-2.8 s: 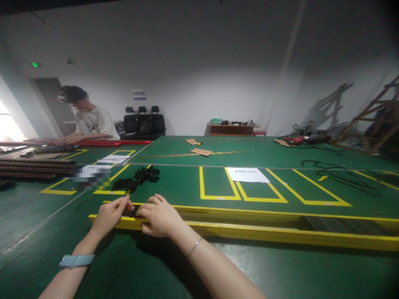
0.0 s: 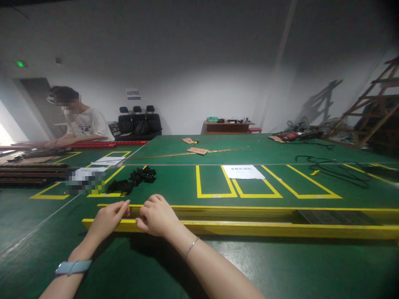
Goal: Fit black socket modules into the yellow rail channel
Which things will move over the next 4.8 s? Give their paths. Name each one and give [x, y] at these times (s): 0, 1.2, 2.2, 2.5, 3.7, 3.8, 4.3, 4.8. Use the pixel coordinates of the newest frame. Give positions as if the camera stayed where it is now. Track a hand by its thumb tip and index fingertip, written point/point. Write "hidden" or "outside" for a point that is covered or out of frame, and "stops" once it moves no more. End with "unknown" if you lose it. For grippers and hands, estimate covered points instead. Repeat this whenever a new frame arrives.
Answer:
left hand: [130, 205]/[127, 216] [131, 206]/[127, 217] [130, 206]/[128, 217] [130, 205]/[126, 217] [124, 202]/[125, 198] stops
right hand: [136, 222]/[145, 219] [154, 227]/[150, 220] [150, 229]/[159, 220] [157, 223]/[164, 222] [165, 227]/[163, 222] [164, 227]/[165, 222] [163, 226]/[171, 222] [167, 213]/[175, 219]

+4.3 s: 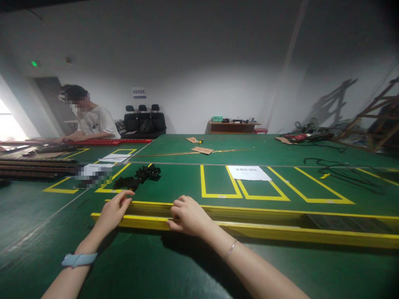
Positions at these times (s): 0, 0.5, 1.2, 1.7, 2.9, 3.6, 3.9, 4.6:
black socket module: hidden hidden hidden hidden [223, 217] [221, 213] [224, 213] [231, 214]
right hand: [169, 224]/[177, 220] [173, 211]/[180, 218] [187, 233]/[188, 221] [190, 227]/[198, 223] [224, 226]/[214, 216] [217, 233]/[212, 216] [218, 232]/[220, 220] [225, 213]/[226, 199]

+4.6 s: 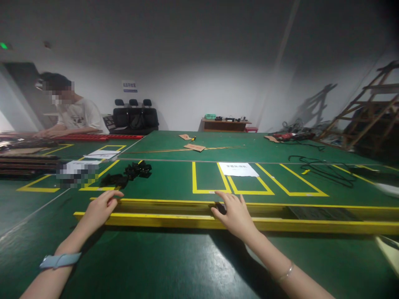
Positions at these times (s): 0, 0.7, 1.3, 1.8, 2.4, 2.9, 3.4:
black socket module: [220, 208] [223, 208] [229, 207] [238, 208] [242, 208] [249, 207] [259, 208]
right hand: [214, 208]/[216, 194] [219, 206]/[225, 208] [226, 206]/[223, 205] [231, 207]/[233, 201] [235, 207]/[238, 207] [246, 207]/[240, 204] [246, 209]/[253, 203]

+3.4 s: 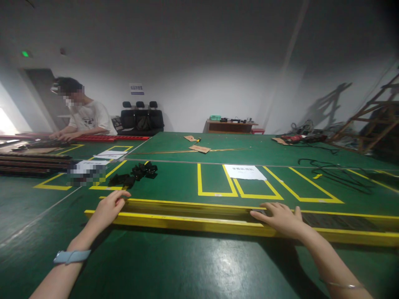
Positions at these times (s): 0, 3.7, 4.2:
right hand: [254, 213]/[261, 207] [285, 210]/[282, 209] [288, 214]/[277, 211]

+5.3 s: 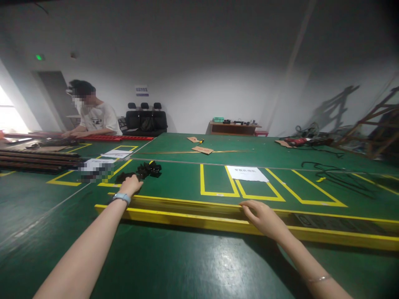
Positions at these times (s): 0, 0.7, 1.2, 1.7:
black socket module: [125, 179] [125, 174] [111, 179] [113, 186]
left hand: [142, 181]/[136, 179] [127, 179]/[123, 169] [116, 183]/[110, 174] [113, 182]/[112, 178]

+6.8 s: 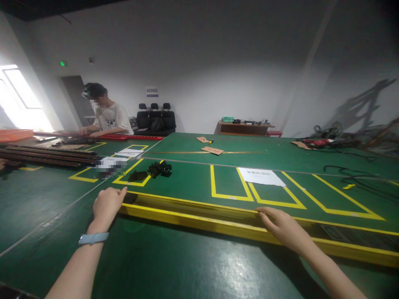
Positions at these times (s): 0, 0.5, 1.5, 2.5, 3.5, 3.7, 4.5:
black socket module: [130, 198] [130, 198] [129, 197] [141, 201] stops
black socket module: [135, 177] [135, 177] [135, 176] [124, 176] [117, 183] [117, 181] [112, 192]
left hand: [128, 188]/[123, 197] [142, 188]/[139, 196] [129, 180]/[131, 177] [130, 177]/[127, 169] [123, 180]/[121, 174] [121, 180]/[116, 176] [117, 183]/[116, 183]
right hand: [261, 215]/[255, 212] [261, 214]/[255, 212] [135, 214]/[136, 198] [139, 213]/[137, 198] [142, 211]/[146, 194] stops

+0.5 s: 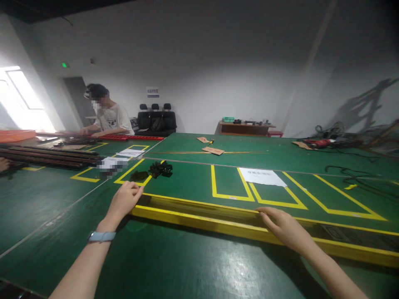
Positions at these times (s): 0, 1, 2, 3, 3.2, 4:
black socket module: [131, 197] [131, 197] [143, 201] stops
black socket module: [137, 176] [136, 176] [125, 176] [119, 183] [118, 181] [114, 192]
left hand: [143, 188]/[140, 196] [131, 180]/[133, 177] [131, 177]/[129, 169] [124, 180]/[122, 174] [122, 180]/[118, 176] [118, 183]/[118, 183]
right hand: [262, 214]/[256, 212] [137, 214]/[137, 197] [141, 213]/[139, 198] [143, 210]/[147, 194] stops

